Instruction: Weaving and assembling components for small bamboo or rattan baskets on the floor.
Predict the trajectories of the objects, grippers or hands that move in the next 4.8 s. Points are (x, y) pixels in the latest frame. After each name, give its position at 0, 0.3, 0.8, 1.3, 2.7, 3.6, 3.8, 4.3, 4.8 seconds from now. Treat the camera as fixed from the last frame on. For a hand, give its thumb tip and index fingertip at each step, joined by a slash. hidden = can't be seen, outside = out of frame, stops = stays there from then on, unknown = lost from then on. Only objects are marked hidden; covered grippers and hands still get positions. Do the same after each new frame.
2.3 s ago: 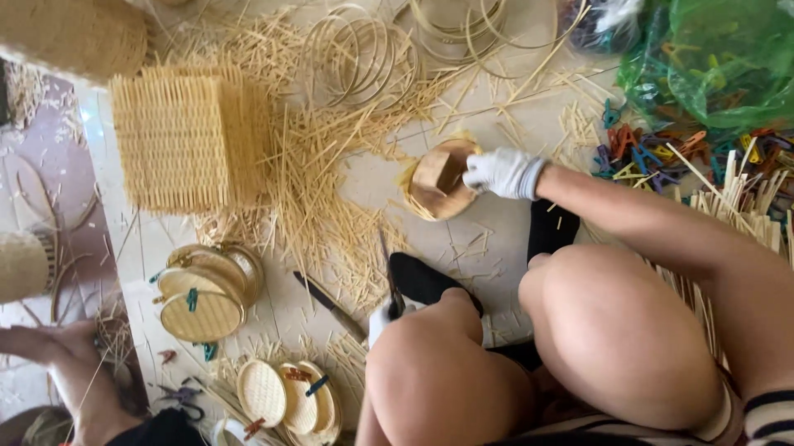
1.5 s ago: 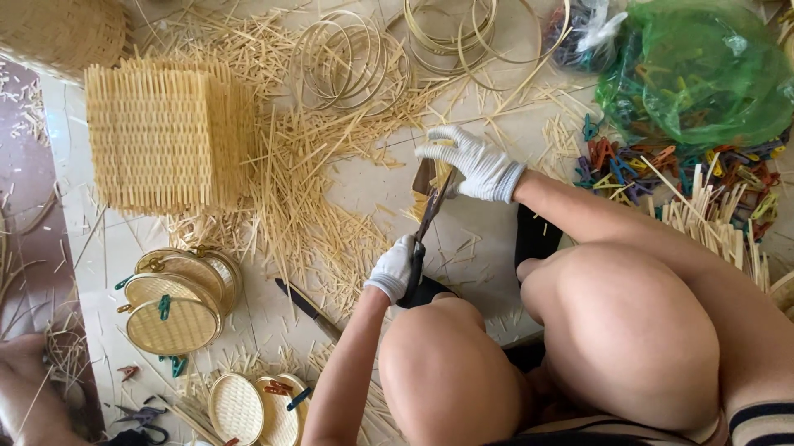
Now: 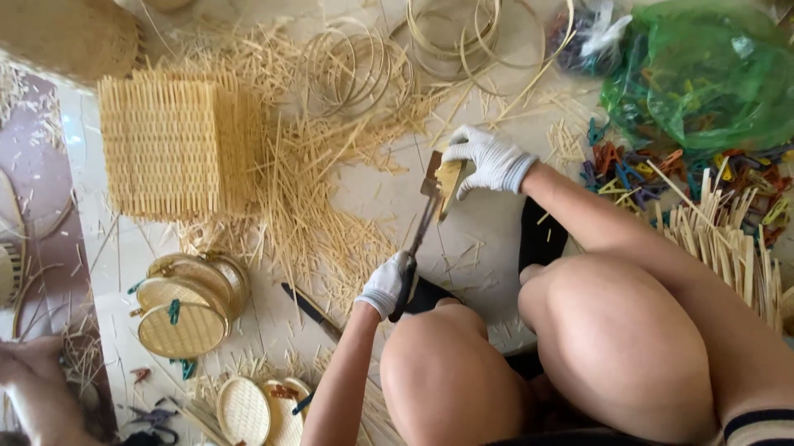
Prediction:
large black scissors: (416, 244) (434, 227) (429, 229) (428, 233) (418, 246) (419, 249) (419, 254) (422, 250) (423, 247)
round wooden mold with block handle: (439, 177) (434, 178) (431, 175) (432, 179) (445, 178) (429, 194) (429, 200) (438, 183) (438, 186)
left hand: (415, 270)/(408, 258) (427, 250)/(423, 235) (425, 266)/(422, 252) (426, 273)/(423, 268) (419, 277)/(408, 271) (409, 271)/(410, 273) (411, 288)/(406, 278) (415, 278)/(410, 272) (419, 276)/(410, 271)
right hand: (460, 197)/(445, 162) (457, 197)/(440, 160) (449, 194)/(442, 147) (451, 192)/(446, 151) (468, 195)/(457, 163) (452, 218)/(442, 137) (456, 213)/(436, 172) (460, 198)/(441, 144) (456, 200)/(454, 139)

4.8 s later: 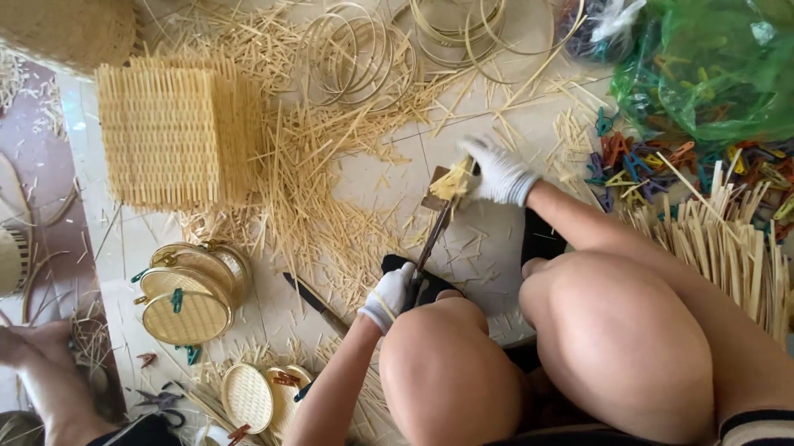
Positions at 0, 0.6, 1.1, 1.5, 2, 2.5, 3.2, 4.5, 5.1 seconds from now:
large black scissors: (427, 249) (430, 244) (427, 252) (430, 242) (414, 246) (415, 247) (403, 254) (335, 245) (335, 245)
round wooden mold with block handle: (442, 188) (442, 186) (444, 186) (444, 185) (439, 187) (436, 177) (450, 187) (438, 216) (447, 227)
round woven bamboo tray: (458, 183) (457, 186) (459, 189) (459, 189) (450, 195) (447, 191) (462, 197) (441, 207) (450, 223)
left hand: (423, 279)/(414, 274) (418, 259)/(425, 270) (421, 279)/(418, 268) (427, 260)/(417, 254) (417, 272)/(406, 268) (420, 278)/(413, 269) (408, 277)/(400, 274) (399, 199)/(404, 191) (416, 193)/(420, 196)
right hand: (460, 203)/(458, 139) (458, 199)/(459, 164) (464, 206)/(458, 173) (462, 206)/(457, 173) (456, 208)/(452, 169) (452, 210)/(451, 173) (453, 192)/(454, 159) (440, 184)/(434, 178) (443, 185)/(453, 189)

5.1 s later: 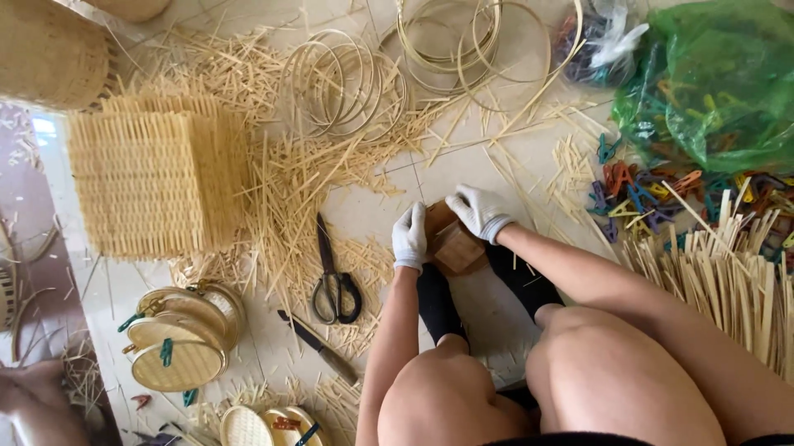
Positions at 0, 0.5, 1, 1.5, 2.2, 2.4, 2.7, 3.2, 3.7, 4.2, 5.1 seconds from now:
round wooden mold with block handle: (453, 239) (457, 243) (458, 235) (437, 231) (339, 246) stops
round woven bamboo tray: (455, 235) (459, 241) (463, 242) (465, 240) (454, 239) (456, 239) (457, 236) (460, 248) (454, 235) (458, 249) (460, 251)
left hand: (420, 204)/(423, 204) (423, 207)/(432, 208) (479, 256)/(456, 211) (448, 232)/(420, 208) (413, 224)/(411, 219) (416, 223)/(414, 221) (413, 217)/(411, 216) (424, 221)/(419, 220) (409, 218)/(407, 215) (421, 225)/(418, 224) (419, 230)/(419, 226)
right hand: (448, 198)/(459, 200) (456, 196)/(455, 201) (472, 195)/(469, 193) (472, 195)/(470, 193) (452, 194)/(457, 196) (431, 202)/(434, 203) (438, 194)/(436, 194) (442, 205)/(450, 204) (474, 198)/(474, 193) (438, 209)/(439, 209) (430, 216)/(433, 211)

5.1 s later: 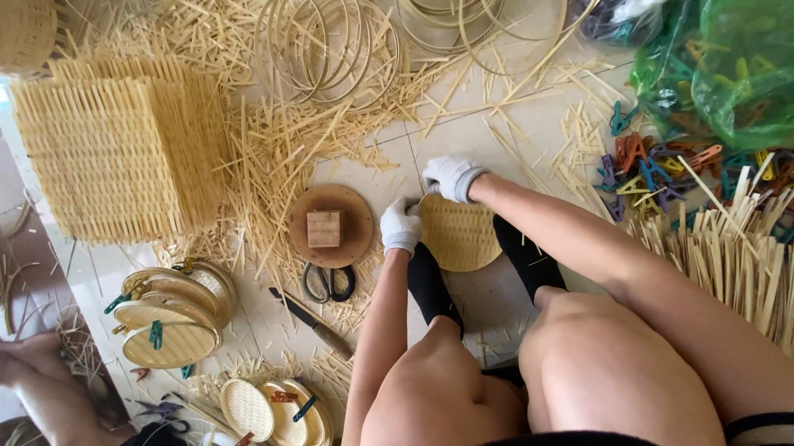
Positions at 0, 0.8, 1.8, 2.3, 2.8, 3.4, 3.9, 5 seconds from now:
round woven bamboo tray: (460, 229) (455, 233) (460, 214) (458, 213) (452, 215) (454, 219) stops
long thin bamboo strip: hidden hidden hidden (783, 258) outside (590, 96) (547, 114) (516, 168)
left hand: (417, 206)/(417, 202) (418, 205)/(420, 195) (417, 220)/(411, 215) (419, 217)/(413, 213) (412, 218)/(405, 213) (411, 207)/(405, 204) (413, 214)/(409, 211) (423, 190)/(420, 187)
right hand: (429, 191)/(432, 186) (436, 186)/(430, 186) (732, 244)/(759, 230) (750, 286)/(763, 283) outside (460, 167)/(465, 166) (452, 178)/(453, 175) (459, 178)/(462, 172)

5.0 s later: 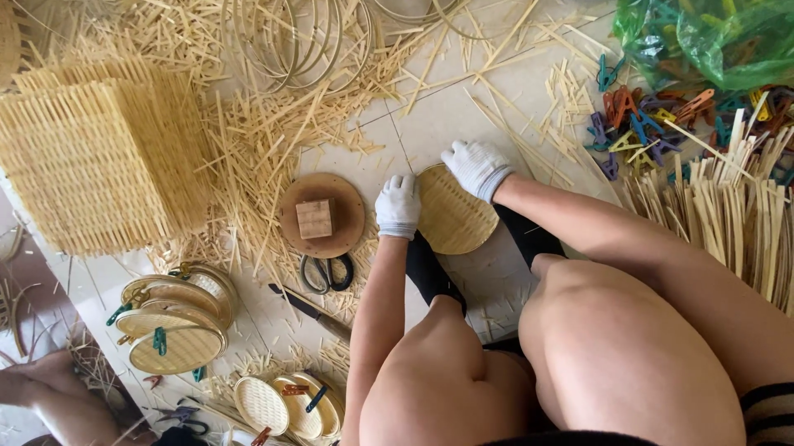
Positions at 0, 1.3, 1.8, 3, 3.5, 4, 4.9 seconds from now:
round woven bamboo tray: (455, 209) (453, 208) (454, 207) (460, 182) (457, 189) (460, 199) (452, 199)
long thin bamboo strip: (509, 149) (521, 187) (496, 183) (470, 134) (462, 143) (465, 151) (452, 153)
teal plastic clothespin: (608, 72) (601, 54) (440, 157) (416, 234) stops
left hand: (416, 182)/(413, 179) (414, 183)/(414, 173) (417, 179)/(418, 170) (419, 188)/(414, 188) (420, 199)/(411, 207) (418, 178)/(412, 180) (411, 208)/(397, 188)
right hand: (451, 165)/(454, 159) (575, 67)/(608, 50) (437, 162)/(440, 151) (477, 129)/(481, 125) (459, 149)/(452, 138) (461, 153)/(461, 150) (464, 164)/(460, 149)

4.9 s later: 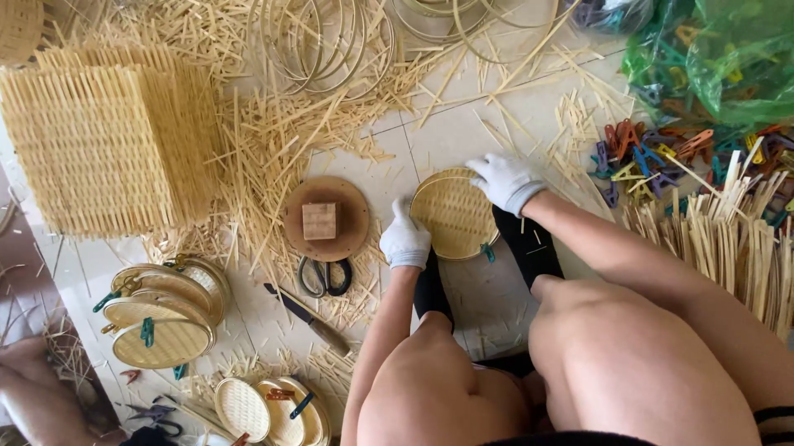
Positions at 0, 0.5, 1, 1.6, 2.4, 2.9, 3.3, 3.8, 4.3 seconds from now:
round woven bamboo tray: (455, 213) (459, 212) (457, 216) (451, 194) (458, 204) (454, 213) (458, 223) (460, 228) (458, 230)
long thin bamboo strip: (459, 168) (459, 167) (454, 173) (447, 149) (450, 162) (453, 169) (452, 179) (446, 187) (443, 190)
left hand: (414, 219)/(401, 198) (415, 218)/(419, 181) (420, 194)/(421, 186) (409, 181)/(408, 170) (414, 213)/(417, 177) (430, 175)/(439, 160) (420, 201)/(420, 193) (422, 208)/(418, 201) (419, 208)/(417, 200)
right hand: (470, 180)/(467, 165) (463, 170)/(469, 163) (465, 175)/(472, 168) (442, 148)/(455, 142) (455, 159)/(454, 156) (459, 163)/(456, 154) (459, 172)/(460, 173) (451, 193)/(449, 180) (453, 188)/(448, 179)

